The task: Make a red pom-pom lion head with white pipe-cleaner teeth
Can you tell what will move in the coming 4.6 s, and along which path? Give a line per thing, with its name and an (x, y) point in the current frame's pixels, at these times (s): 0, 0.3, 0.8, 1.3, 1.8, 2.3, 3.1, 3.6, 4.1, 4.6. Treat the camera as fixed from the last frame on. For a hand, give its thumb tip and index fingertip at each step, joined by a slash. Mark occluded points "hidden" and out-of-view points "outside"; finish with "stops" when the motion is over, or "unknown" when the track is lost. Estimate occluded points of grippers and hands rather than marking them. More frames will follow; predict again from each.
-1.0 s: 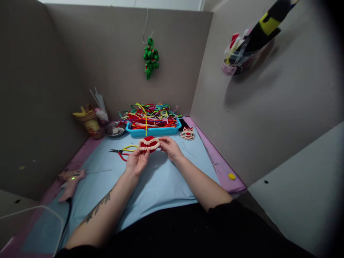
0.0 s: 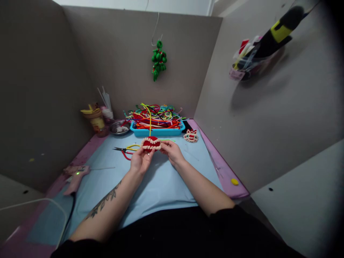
right hand: (161, 144)/(162, 143) (160, 146)/(164, 143) (162, 146)/(166, 143) (162, 145)/(166, 142) (162, 144)/(164, 141) (164, 143)/(167, 141) stops

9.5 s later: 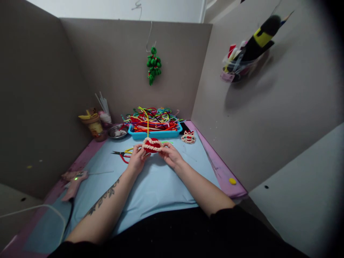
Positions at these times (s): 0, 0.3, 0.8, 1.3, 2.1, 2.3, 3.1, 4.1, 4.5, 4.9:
left hand: (146, 147)/(142, 147) (145, 148)/(142, 148) (145, 148)/(141, 147) (142, 146)/(139, 146) (146, 148)/(140, 146) (147, 148)/(142, 147) (147, 150)/(142, 147) (146, 150)/(141, 146) (141, 147)/(138, 141) (139, 147)/(137, 140)
right hand: (160, 149)/(165, 146) (160, 149)/(165, 146) (161, 148)/(165, 146) (162, 146)/(164, 142) (161, 147)/(160, 148) (161, 146)/(161, 147) (159, 143)/(162, 146) (159, 142)/(159, 144) (157, 144)/(157, 144) (156, 145)/(158, 146)

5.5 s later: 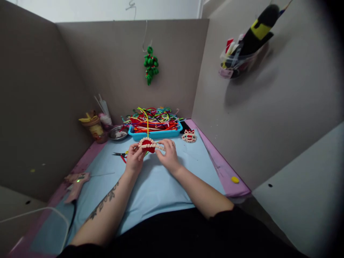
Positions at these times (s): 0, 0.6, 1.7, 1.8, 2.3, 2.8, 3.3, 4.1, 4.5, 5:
red lion head with white pipe-cleaner trim: (148, 145) (151, 152) (150, 153) (151, 154) (151, 153) (151, 153) (152, 152) (154, 150) (152, 148) (150, 148)
left hand: (143, 149)/(138, 146) (150, 152)/(148, 149) (153, 154)/(151, 152) (153, 155)/(153, 153) (153, 156)/(154, 154) (151, 155)/(153, 155) (153, 155)/(153, 154) (155, 155)/(156, 152) stops
right hand: (157, 149)/(157, 144) (155, 152)/(153, 152) (154, 154)/(153, 154) (154, 154)/(154, 154) (156, 155)/(154, 156) (154, 155)/(153, 155) (156, 154)/(154, 154) (158, 150)/(160, 152) (157, 151)/(161, 155) (159, 153)/(158, 154)

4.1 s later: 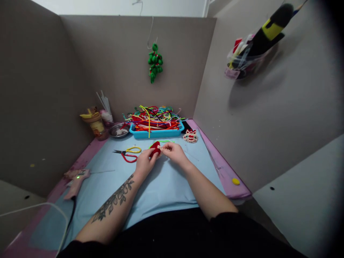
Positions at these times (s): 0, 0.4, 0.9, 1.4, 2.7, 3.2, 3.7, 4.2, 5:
red lion head with white pipe-cleaner trim: (155, 148) (153, 146) (151, 146) (154, 149) (155, 151) (155, 149) (152, 145) stops
left hand: (157, 153)/(157, 150) (156, 153)/(158, 151) (156, 154)/(158, 153) (157, 154)/(158, 151) (154, 155)/(158, 153) (155, 155)/(158, 153) (151, 149)/(148, 147) (149, 149)/(148, 144) (147, 147)/(149, 143)
right hand: (160, 148)/(162, 151) (159, 150)/(162, 154) (161, 152)/(160, 153) (160, 150)/(159, 151) (161, 151)/(157, 152) (160, 151)/(157, 150) (161, 148)/(158, 147) (156, 151)/(153, 148) (158, 151)/(155, 150)

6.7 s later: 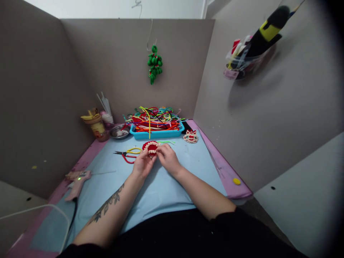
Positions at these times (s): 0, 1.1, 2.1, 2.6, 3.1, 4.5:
left hand: (150, 150)/(150, 147) (151, 149)/(150, 143) (151, 148)/(149, 145) (144, 147)/(141, 141) stops

